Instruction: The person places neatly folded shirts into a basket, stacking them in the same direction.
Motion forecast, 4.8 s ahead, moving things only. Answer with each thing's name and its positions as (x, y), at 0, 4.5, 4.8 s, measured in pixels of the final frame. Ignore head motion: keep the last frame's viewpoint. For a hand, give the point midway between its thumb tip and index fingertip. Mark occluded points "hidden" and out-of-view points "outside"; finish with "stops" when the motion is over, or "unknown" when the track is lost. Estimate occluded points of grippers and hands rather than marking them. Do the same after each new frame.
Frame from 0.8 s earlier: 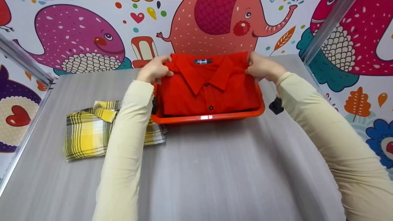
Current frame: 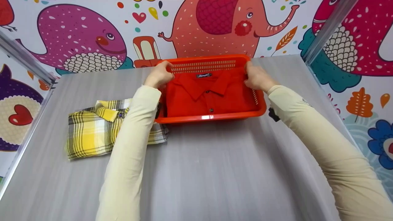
folded yellow plaid shirt: (113, 130) (109, 142) (110, 149)
right hand: (245, 78) (151, 129) (150, 134)

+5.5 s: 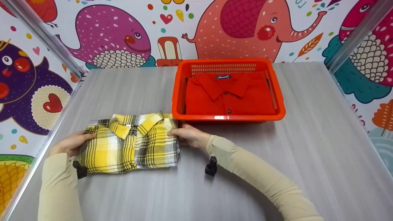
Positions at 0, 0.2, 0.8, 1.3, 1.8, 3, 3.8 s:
folded yellow plaid shirt: (131, 144) (132, 146) (142, 156) (168, 162) (199, 158) (227, 122) (233, 81)
left hand: (98, 138) (100, 141) (106, 154) (125, 157) (151, 154) (171, 115) (182, 72)
right hand: (168, 137) (170, 137) (181, 145) (208, 152) (241, 149) (286, 121) (284, 73)

